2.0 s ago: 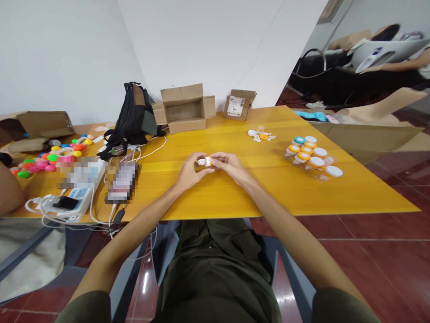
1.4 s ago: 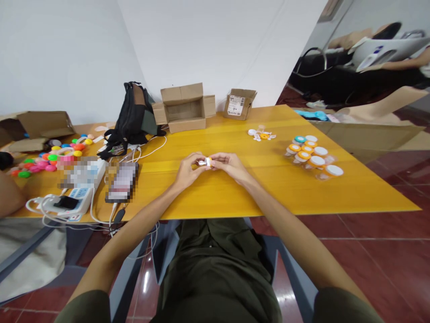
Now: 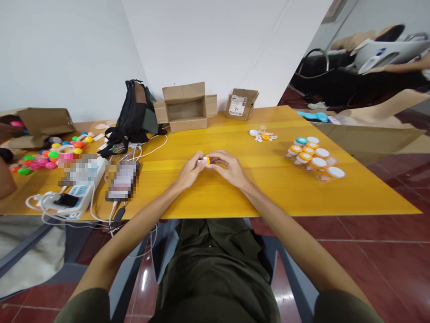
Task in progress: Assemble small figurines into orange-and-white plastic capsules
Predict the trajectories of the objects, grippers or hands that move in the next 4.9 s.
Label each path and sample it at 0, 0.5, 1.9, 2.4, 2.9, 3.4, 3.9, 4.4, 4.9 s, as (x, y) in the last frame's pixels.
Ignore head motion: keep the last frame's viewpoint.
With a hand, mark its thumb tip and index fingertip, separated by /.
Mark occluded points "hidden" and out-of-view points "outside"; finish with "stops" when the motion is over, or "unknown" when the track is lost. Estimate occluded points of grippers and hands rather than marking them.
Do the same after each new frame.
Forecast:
assembled orange-and-white capsule: (206, 161) (206, 164) (206, 162) (207, 160) (207, 161) (207, 163) (206, 163) (207, 161) (213, 153)
left hand: (209, 159)/(205, 165) (207, 156)/(205, 166) (210, 159)/(205, 167) (211, 160)/(205, 162) (212, 161)/(207, 163) (209, 159)/(206, 168) (209, 159)/(205, 168) (211, 164)/(207, 162) (201, 164)/(202, 156)
right hand: (206, 166)/(203, 161) (207, 167)/(201, 162) (203, 166)/(203, 162) (202, 166)/(204, 157) (204, 166)/(204, 161) (204, 169)/(203, 162) (203, 169)/(203, 162) (204, 165)/(205, 165) (211, 155)/(212, 155)

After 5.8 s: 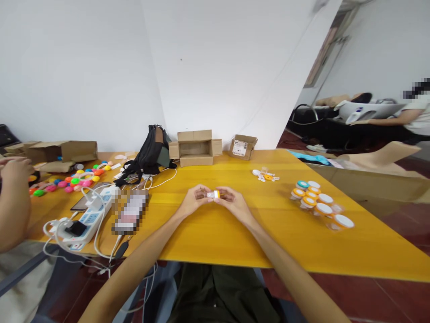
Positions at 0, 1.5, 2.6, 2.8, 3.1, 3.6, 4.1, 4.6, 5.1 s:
right hand: (213, 200)/(215, 192) (214, 196)/(212, 202) (214, 196)/(213, 198) (214, 196)/(213, 197) (214, 198)/(214, 196) (215, 199)/(213, 197) (212, 202)/(209, 199) stops

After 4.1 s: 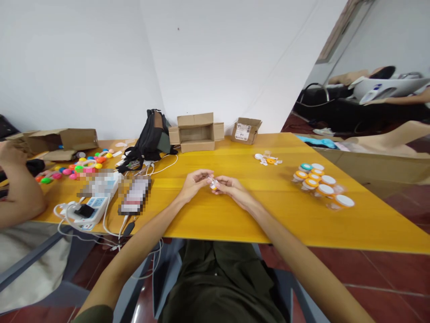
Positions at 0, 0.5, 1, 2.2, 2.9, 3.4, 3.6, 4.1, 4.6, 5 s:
assembled orange-and-white capsule: (214, 185) (213, 182) (215, 182) (350, 194) (354, 198) stops
round white capsule insert: (259, 156) (259, 156) (259, 156) hidden hidden hidden hidden hidden hidden (204, 181)
left hand: (214, 180)/(212, 174) (214, 180)/(213, 176) (215, 181)/(212, 176) (269, 165)/(269, 150) (269, 163)/(271, 167) (234, 183)/(240, 182) (225, 190)/(231, 187) (223, 185)/(228, 177) (214, 182)/(215, 179) (214, 187)/(213, 173)
right hand: (213, 185)/(210, 183) (211, 188)/(211, 184) (208, 189)/(209, 182) (340, 191)/(346, 188) (274, 184)/(268, 179) (241, 175)/(240, 175) (225, 174)/(223, 176) (225, 171)/(223, 177) (219, 185)/(216, 185) (223, 182)/(223, 187)

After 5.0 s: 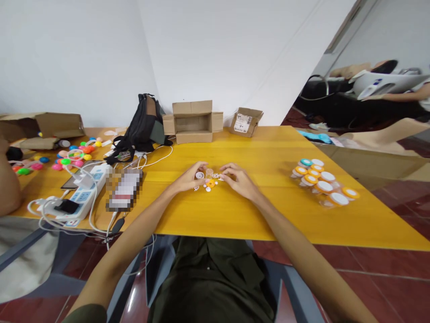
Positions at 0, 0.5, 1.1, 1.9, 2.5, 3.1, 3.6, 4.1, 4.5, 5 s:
orange capsule lid: (210, 182) (210, 182) (210, 182) (210, 182) (210, 182) (211, 184) (215, 185) (219, 190) (215, 183) (217, 180)
left hand: (209, 181)/(209, 167) (205, 180)/(206, 172) (204, 176)/(203, 170) (210, 193)/(208, 190) (194, 178)/(194, 179) (196, 179)/(197, 181) (206, 180)/(206, 181) (216, 193)/(217, 188) (216, 179)/(211, 185) (221, 183)/(215, 183)
right hand: (219, 176)/(219, 181) (216, 180)/(214, 182) (210, 187)/(210, 189) (206, 175)/(201, 167) (219, 179)/(218, 177) (211, 189)/(209, 182) (213, 189)/(212, 186) (218, 193)/(216, 188) (211, 185)/(212, 181) (215, 181)/(216, 179)

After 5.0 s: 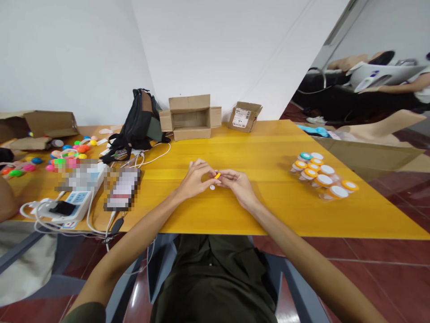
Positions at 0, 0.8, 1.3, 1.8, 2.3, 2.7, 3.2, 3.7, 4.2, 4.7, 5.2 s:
orange capsule lid: (216, 177) (210, 178) (212, 185) stops
left hand: (220, 179)/(214, 180) (208, 173)/(211, 175) (215, 179)/(215, 183) (213, 181)/(215, 187) (209, 177)/(212, 181) (205, 183)/(206, 185) (203, 184)/(204, 187) (209, 182)/(212, 187) (211, 183)/(212, 187) (210, 182)/(213, 187) (207, 184)/(213, 188)
right hand: (215, 177)/(215, 175) (220, 184)/(215, 188) (222, 182)/(217, 186) (222, 181)/(218, 186) (223, 180)/(218, 184) (218, 180)/(213, 184) (217, 180)/(215, 185) (219, 180)/(218, 186) (216, 183)/(214, 189) (216, 183)/(213, 190) (217, 184)/(211, 191)

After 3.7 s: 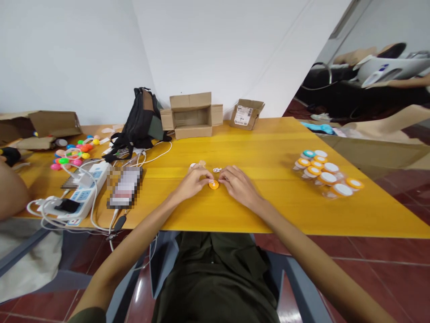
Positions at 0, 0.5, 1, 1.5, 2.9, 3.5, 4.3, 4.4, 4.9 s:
left hand: (211, 180)/(213, 185) (212, 181)/(214, 186) (212, 180)/(214, 185) (208, 182)/(214, 187) (213, 187)/(215, 185) stops
right hand: (220, 179)/(219, 184) (217, 181)/(215, 187) (217, 182)/(214, 188) (218, 182)/(212, 190) (219, 181)/(214, 186) (214, 184)/(211, 187) (219, 182)/(213, 185) (219, 182)/(213, 185) (214, 187)/(212, 190)

